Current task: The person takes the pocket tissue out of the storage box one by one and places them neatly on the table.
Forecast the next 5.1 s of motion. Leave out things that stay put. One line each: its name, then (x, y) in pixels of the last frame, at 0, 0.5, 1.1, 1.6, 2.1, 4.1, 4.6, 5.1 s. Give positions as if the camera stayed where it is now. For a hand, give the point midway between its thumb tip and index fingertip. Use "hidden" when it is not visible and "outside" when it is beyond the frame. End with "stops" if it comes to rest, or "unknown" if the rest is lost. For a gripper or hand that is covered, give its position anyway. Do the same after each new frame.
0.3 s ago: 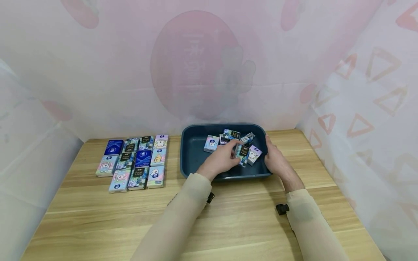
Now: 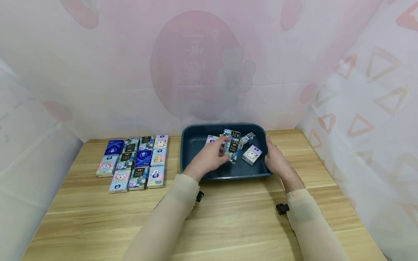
dark floral tissue pack: (231, 149) (210, 147) (181, 149) (161, 150) (141, 153) hidden hidden (101, 184)
left hand: (225, 147) (203, 143) (174, 145) (154, 147) (133, 151) unknown

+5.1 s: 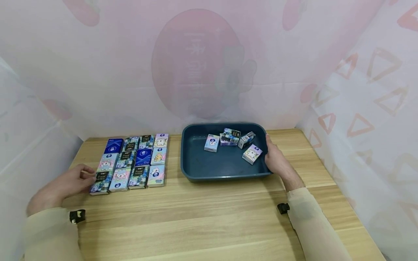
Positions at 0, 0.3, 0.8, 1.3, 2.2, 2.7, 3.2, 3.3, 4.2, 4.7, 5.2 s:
lilac cartoon tissue pack: (252, 154) (252, 154) (252, 154) (252, 154) (252, 154) (252, 154) (254, 152) (254, 152) (252, 156) (243, 158) (231, 158)
left hand: (89, 174) (92, 158) (130, 153) (170, 155) (223, 160) (244, 161) (253, 157) (253, 157) (246, 161) (237, 164) (226, 161)

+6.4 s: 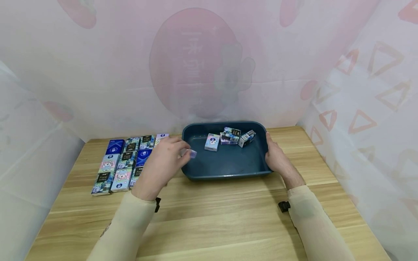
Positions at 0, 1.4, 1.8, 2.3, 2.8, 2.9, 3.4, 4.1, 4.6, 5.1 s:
lilac cartoon tissue pack: (187, 154) (164, 196) (160, 195) (154, 195) (151, 195) stops
left hand: (185, 152) (162, 196) (154, 200) (150, 202) (149, 201) (149, 200) (154, 198) (188, 172) (210, 157) (222, 147)

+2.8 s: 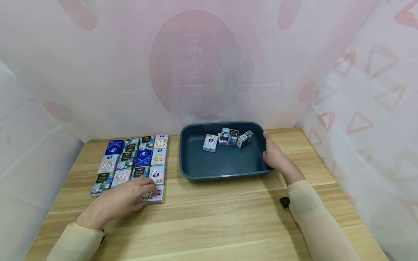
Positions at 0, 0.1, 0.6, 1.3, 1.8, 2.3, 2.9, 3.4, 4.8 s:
dark floral tissue pack: (230, 134) (230, 134) (230, 134) (230, 134) (230, 134) (230, 134) (232, 134) (232, 135) (230, 144)
left hand: (149, 201) (149, 200) (154, 198) (187, 172) (209, 157) (221, 147) (231, 140) (233, 139) (227, 142)

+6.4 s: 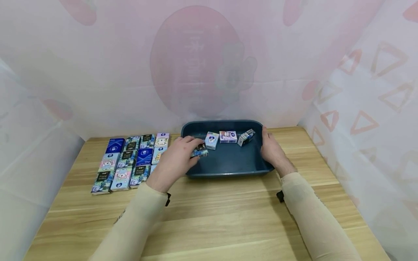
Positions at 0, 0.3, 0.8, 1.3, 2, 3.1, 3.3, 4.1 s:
dark floral tissue pack: (199, 150) (190, 154) (172, 163) (150, 175) (127, 194) (130, 196) (130, 196) hidden
left hand: (197, 151) (188, 154) (170, 163) (151, 175) (127, 194) (129, 198) (131, 197) (163, 177)

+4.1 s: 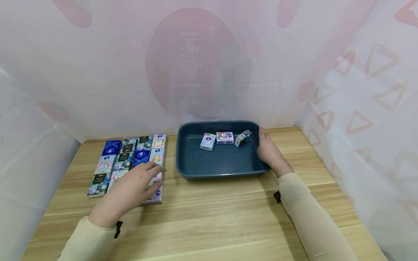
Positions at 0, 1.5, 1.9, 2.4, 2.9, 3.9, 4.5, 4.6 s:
light blue tissue pack: (208, 141) (210, 141) (211, 141) (211, 140) (210, 143) (205, 151) (193, 149) (190, 149)
left hand: (160, 178) (209, 142) (211, 141) (209, 140) (207, 143) (201, 152) (191, 149) (188, 149)

